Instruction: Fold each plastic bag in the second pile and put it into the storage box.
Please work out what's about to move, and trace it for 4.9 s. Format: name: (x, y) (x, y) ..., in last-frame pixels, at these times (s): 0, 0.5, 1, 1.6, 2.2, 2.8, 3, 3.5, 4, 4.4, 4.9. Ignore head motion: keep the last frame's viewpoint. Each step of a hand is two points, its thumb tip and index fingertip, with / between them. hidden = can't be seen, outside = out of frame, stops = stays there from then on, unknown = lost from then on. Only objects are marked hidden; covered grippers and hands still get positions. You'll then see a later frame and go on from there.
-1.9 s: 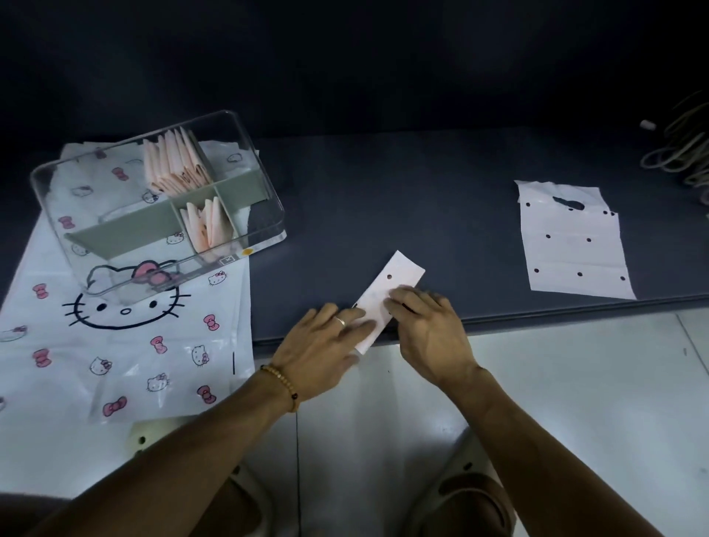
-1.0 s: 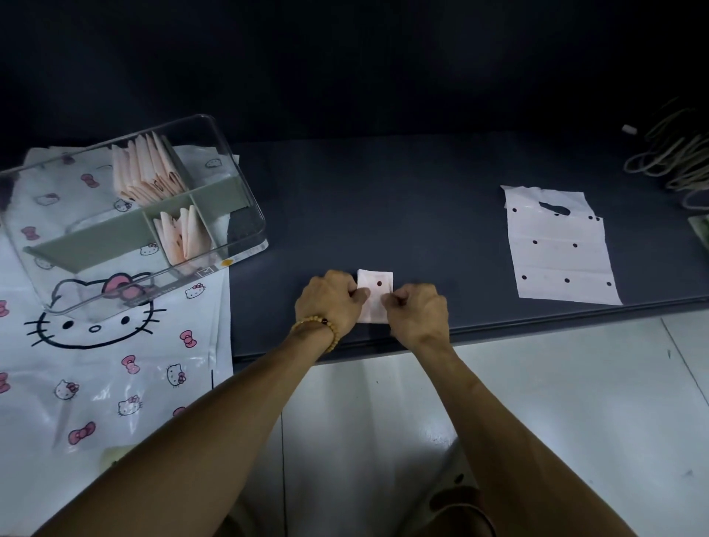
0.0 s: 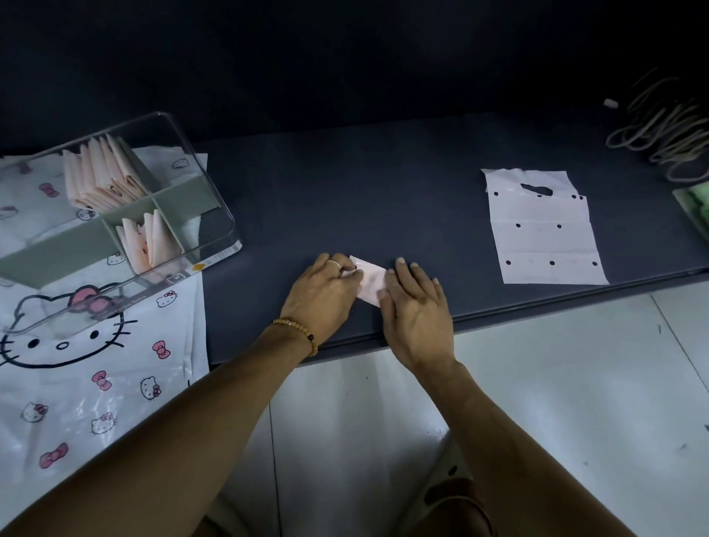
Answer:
pale pink polka-dot plastic bag: (371, 282) (379, 290) (372, 284) (318, 285) (182, 221) (122, 234) (129, 229) (143, 239) hidden hidden hidden
pale pink polka-dot plastic bag: (542, 227) (542, 227) (542, 227) (542, 227) (542, 227) (542, 227) (542, 227) (542, 227) (542, 227) (542, 227) (503, 236)
left hand: (351, 281)/(355, 274) (369, 289)/(378, 275) (359, 265)/(373, 245) (316, 269)/(312, 266) (167, 237)/(112, 235) (126, 243)/(112, 239) (126, 241)/(112, 239) (131, 241)/(116, 240) (150, 236)/(157, 232) (408, 236)/(416, 227) (512, 276)/(514, 230)
right hand: (387, 290)/(391, 271) (390, 295)/(394, 271) (389, 294)/(392, 274) (341, 272)/(332, 271) (209, 230)/(210, 227) (139, 228)/(151, 226) (143, 224)/(153, 227) (149, 237)/(161, 246) (236, 192)/(232, 192) (523, 225)/(531, 221) (544, 264)/(541, 276)

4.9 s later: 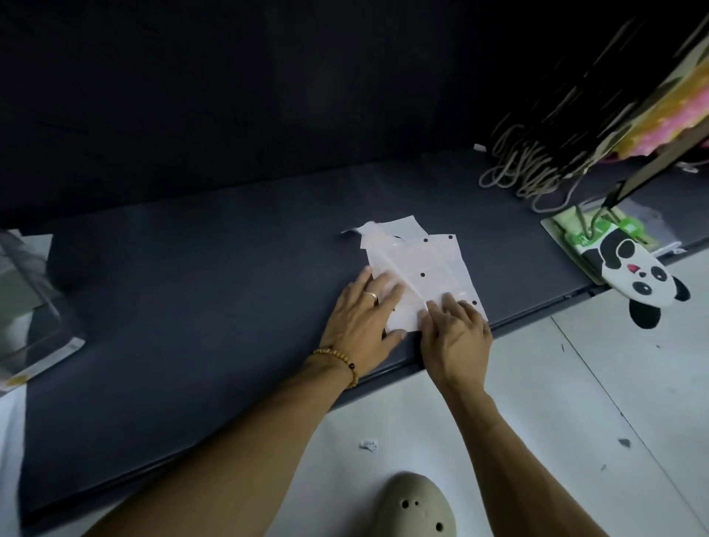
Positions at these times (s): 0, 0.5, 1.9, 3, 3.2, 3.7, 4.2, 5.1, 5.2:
pale pink polka-dot plastic bag: (408, 277) (326, 303) (283, 344) (283, 344) (279, 348) (281, 345) (283, 334) (293, 335) (291, 335)
left hand: (403, 327)/(398, 279) (282, 356)/(303, 328) (215, 348)/(187, 339) (216, 383)/(222, 340) (215, 384)/(220, 338) (227, 399)/(234, 371) (203, 346)/(191, 363) (215, 355)/(218, 339) (217, 357)/(221, 337)
right hand: (430, 311)/(432, 322) (302, 340)/(313, 344) (294, 341)/(307, 369) (228, 387)/(232, 351) (247, 388)/(249, 346) (296, 397)/(295, 386) (299, 339)/(311, 341) (309, 325)/(323, 327) (301, 330)/(312, 318)

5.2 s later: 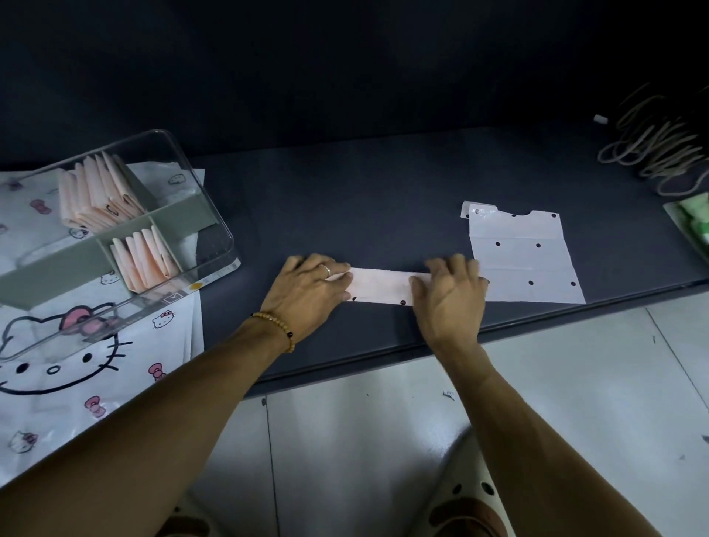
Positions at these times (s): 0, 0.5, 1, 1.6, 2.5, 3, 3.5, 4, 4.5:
pale pink polka-dot plastic bag: (383, 287) (372, 287) (376, 313) (384, 300) (372, 300) (379, 300) (385, 304) (380, 302) (339, 320)
left hand: (345, 292)/(346, 276) (341, 292)/(345, 276) (357, 372)/(345, 332) (371, 330)/(355, 342) (361, 306)/(367, 280) (360, 298)/(360, 291) (368, 303)/(382, 288) (373, 277)/(379, 274) (335, 300)/(336, 302)
right hand: (420, 279)/(430, 270) (402, 295)/(401, 275) (395, 339)/(385, 323) (380, 335)/(373, 336) (388, 287)/(393, 294) (400, 316)/(404, 301) (401, 319)/(404, 300) (399, 319)/(404, 300) (351, 302)/(346, 308)

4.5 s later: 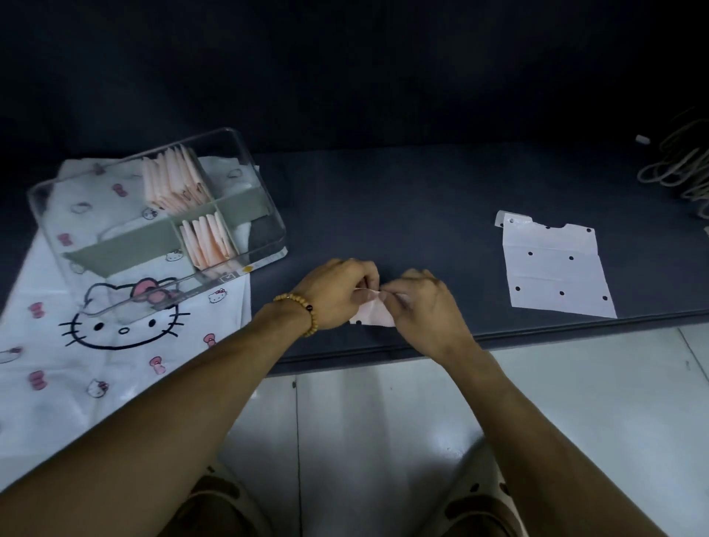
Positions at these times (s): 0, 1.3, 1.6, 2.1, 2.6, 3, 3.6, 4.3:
pale pink polka-dot plastic bag: (374, 309) (207, 238) (205, 234) hidden hidden hidden hidden hidden
pale pink polka-dot plastic bag: (555, 268) (555, 268) (555, 268) (555, 268) (538, 264) (517, 258) (399, 284) (394, 210)
left hand: (372, 290)/(373, 292) (198, 248)/(168, 229) (195, 248)/(175, 233) (336, 254)/(342, 243) (535, 295)/(530, 266) (512, 274)/(515, 276) (363, 267)/(360, 280) (348, 200)/(349, 205)
right hand: (387, 294)/(381, 299) (217, 234)/(225, 246) (211, 233)/(212, 247) (445, 229)/(440, 229) (562, 299)/(573, 301) (540, 283)/(557, 275) (439, 300)/(434, 311) (448, 211)/(441, 231)

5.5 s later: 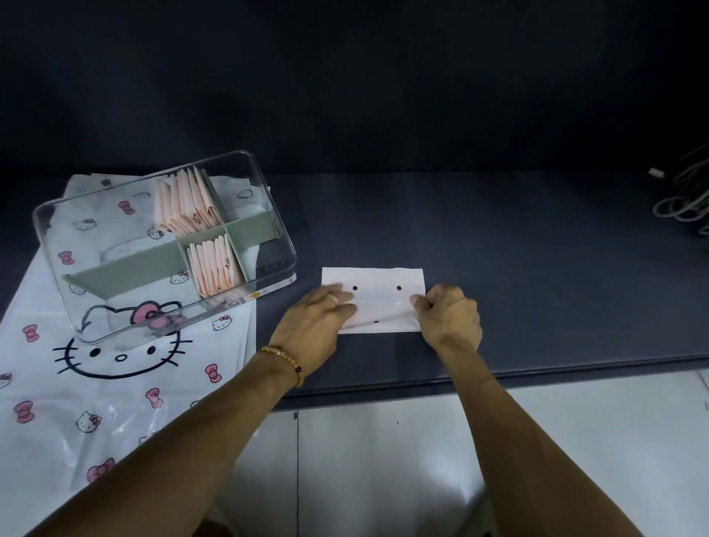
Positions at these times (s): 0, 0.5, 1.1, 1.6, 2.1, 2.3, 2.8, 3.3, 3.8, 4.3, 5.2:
pale pink polka-dot plastic bag: (373, 299) (376, 297) (373, 298) (373, 291) (367, 318) (365, 318) (371, 318) (372, 318) (368, 322) (363, 326) (362, 328)
left hand: (323, 324)/(349, 306) (341, 326)/(348, 302) (347, 323)/(355, 299) (356, 325)/(353, 302) (328, 312)/(322, 325) (329, 304)/(308, 322) (317, 327)/(334, 314) (326, 330)/(332, 311) (331, 345)/(327, 333) (340, 374)/(337, 370) (353, 321)/(330, 316)
right hand: (416, 293)/(426, 305) (366, 330)/(361, 306) (391, 335)/(391, 314) (408, 311)/(402, 308) (405, 306)/(410, 312) (404, 302)/(411, 312) (404, 302)/(418, 300) (360, 334)/(356, 310) (403, 341)/(398, 325) (359, 386)/(348, 367) (384, 336)/(374, 337)

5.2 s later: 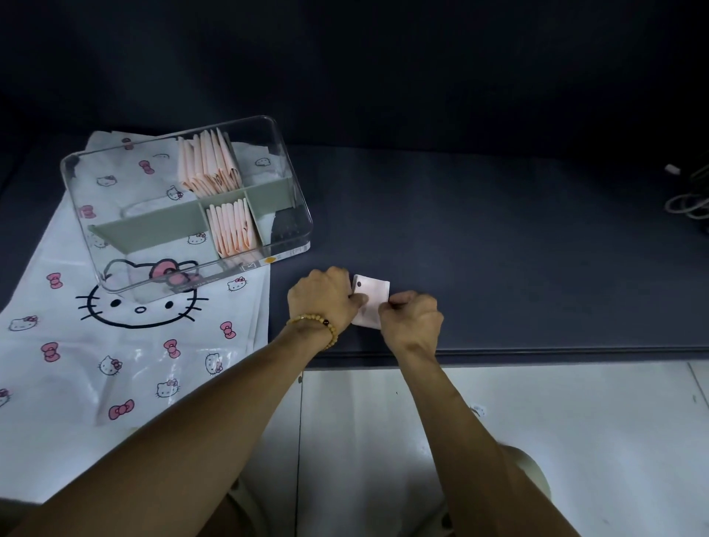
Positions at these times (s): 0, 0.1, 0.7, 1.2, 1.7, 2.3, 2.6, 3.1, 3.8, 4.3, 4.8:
pale pink polka-dot plastic bag: (370, 301) (371, 301) (387, 306) (392, 313) (387, 308) (331, 288) (296, 235) (256, 208) (347, 221) hidden hidden
clear storage box with green dividers: (187, 206) (187, 206) (187, 206) (187, 206) (187, 206) (187, 206) (187, 206) (187, 206) (298, 195) (343, 196) (443, 196)
left hand: (363, 292)/(341, 286) (363, 291)/(356, 273) (377, 300)/(380, 290) (376, 311)/(391, 299) (376, 291)/(385, 267) (326, 275)/(328, 274) (241, 222)/(206, 211) (238, 224)/(201, 204) (318, 226)/(314, 224) (343, 244)/(329, 252) (399, 241)/(412, 236)
right hand: (392, 308)/(382, 308) (390, 305)/(382, 303) (402, 326)/(415, 307) (400, 328)/(415, 306) (400, 328)/(414, 306) (343, 275)/(340, 281) (312, 236)/(307, 239) (270, 214)/(268, 213) (350, 228)/(357, 231) (374, 231)/(379, 229) (495, 271)/(487, 261)

